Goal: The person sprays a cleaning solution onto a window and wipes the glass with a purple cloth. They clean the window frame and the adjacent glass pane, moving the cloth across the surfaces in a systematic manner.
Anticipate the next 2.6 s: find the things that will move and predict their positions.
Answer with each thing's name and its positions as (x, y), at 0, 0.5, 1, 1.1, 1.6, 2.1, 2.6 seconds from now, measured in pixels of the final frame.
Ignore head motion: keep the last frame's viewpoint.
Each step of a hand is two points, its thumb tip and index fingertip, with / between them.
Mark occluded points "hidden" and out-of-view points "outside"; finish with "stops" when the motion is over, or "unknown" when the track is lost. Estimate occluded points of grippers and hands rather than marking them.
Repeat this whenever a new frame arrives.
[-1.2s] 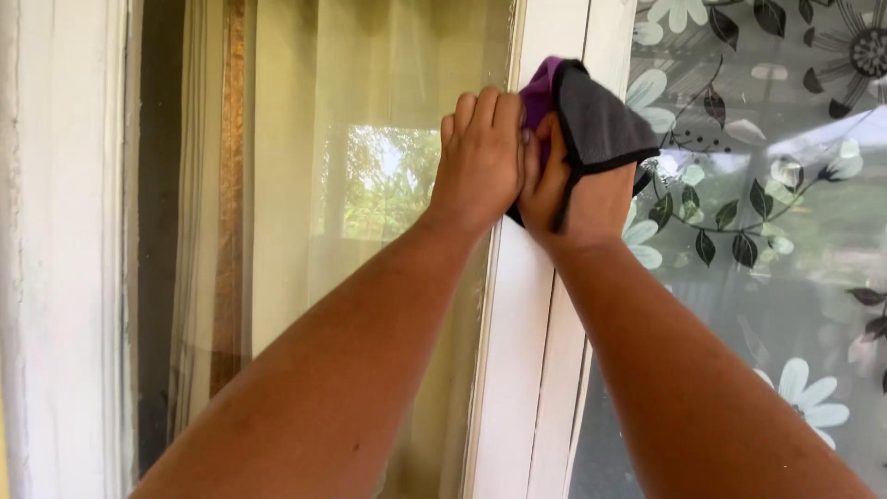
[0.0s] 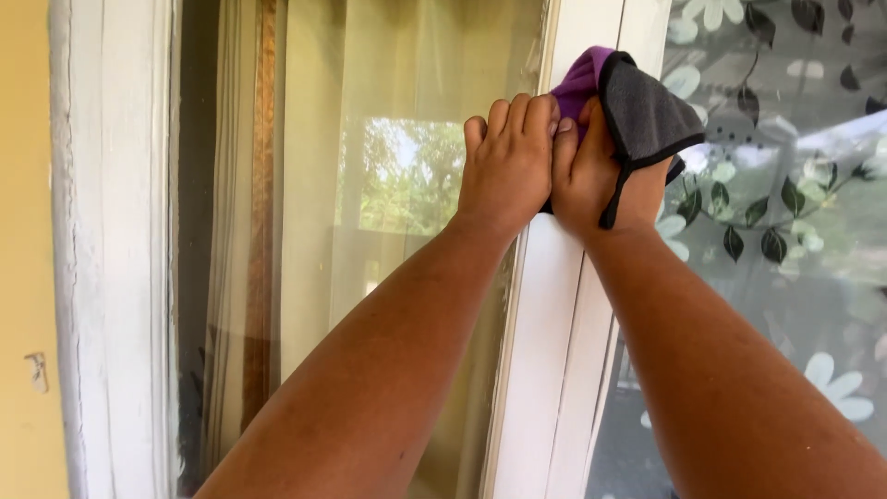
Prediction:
purple and gray cloth: (626, 114) (600, 333) (570, 380) (565, 388) (443, 304) (368, 217) (270, 243)
left hand: (564, 123)/(550, 116) (540, 322)/(532, 306) (495, 401)/(471, 405) (467, 406)/(445, 411) (297, 342)/(298, 333) (225, 242)/(229, 203) (171, 236)/(170, 190)
right hand: (567, 123)/(585, 114) (538, 325)/(551, 320) (527, 373)/(542, 342) (527, 381)/(545, 340) (395, 310)/(416, 268) (322, 260)/(351, 198) (233, 282)/(244, 246)

